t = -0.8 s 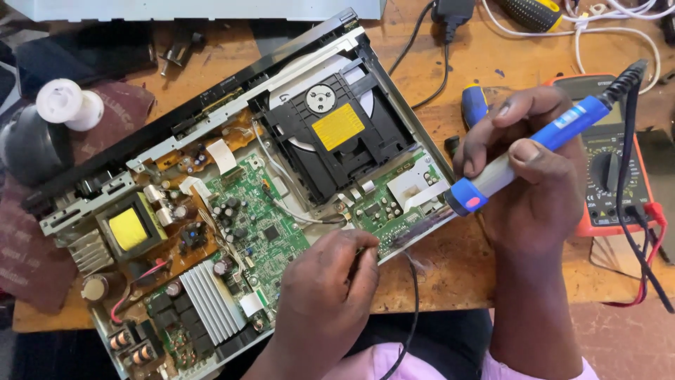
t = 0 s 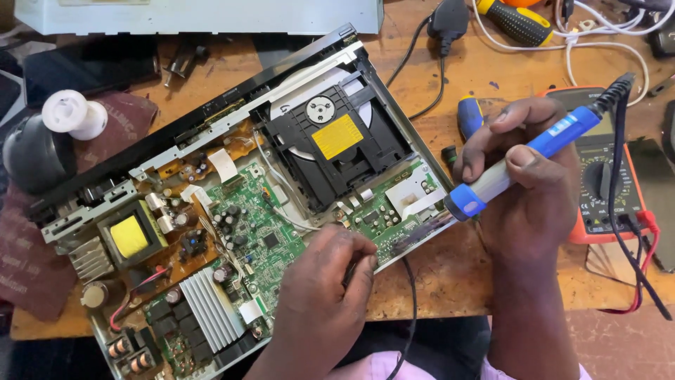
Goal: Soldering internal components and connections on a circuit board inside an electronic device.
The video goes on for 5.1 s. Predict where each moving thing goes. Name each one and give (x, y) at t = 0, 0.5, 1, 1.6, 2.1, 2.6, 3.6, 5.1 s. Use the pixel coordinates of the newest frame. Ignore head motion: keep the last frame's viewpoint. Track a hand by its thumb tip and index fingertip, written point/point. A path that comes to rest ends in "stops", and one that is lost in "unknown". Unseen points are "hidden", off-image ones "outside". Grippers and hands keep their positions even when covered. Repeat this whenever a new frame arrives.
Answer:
blue and grey soldering iron: (514, 166) (515, 168) (515, 166) (523, 161) (523, 163) (521, 162) (672, 109) (533, 180)
left hand: (371, 259)/(373, 257) (376, 257)/(375, 253) (376, 255)/(375, 254) (372, 254)/(373, 252) (369, 260)/(373, 257) (371, 259)/(374, 258) (353, 261)/(359, 261) (376, 257)/(374, 256)
right hand: (512, 159)/(503, 131) (513, 162)/(506, 134) (513, 159)/(505, 130) (522, 153)/(514, 125) (519, 158)/(514, 126) (522, 153)/(512, 129) outside (532, 182)/(529, 155)

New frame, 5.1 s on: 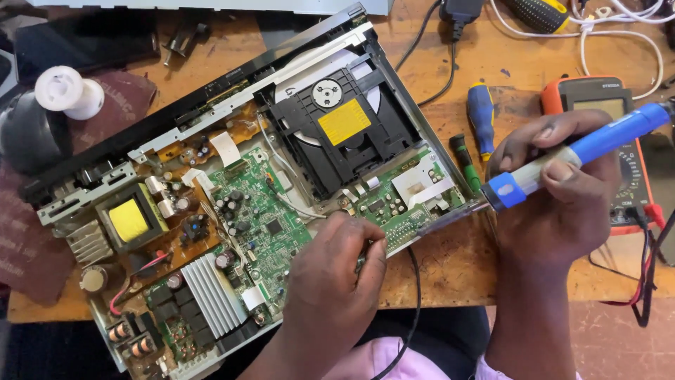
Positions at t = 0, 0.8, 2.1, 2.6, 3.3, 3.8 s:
blue and grey soldering iron: (548, 167) (555, 165) (552, 164) (552, 165) (560, 155) (549, 161)
left hand: (382, 243)/(381, 242) (395, 231)/(396, 230) (401, 231)/(398, 230) (398, 232)/(398, 229) stops
right hand: (548, 169)/(545, 142) (554, 171)/(555, 142) (550, 164)/(556, 137) (552, 169)/(555, 140) (564, 156)/(566, 130) (550, 161)/(552, 135)

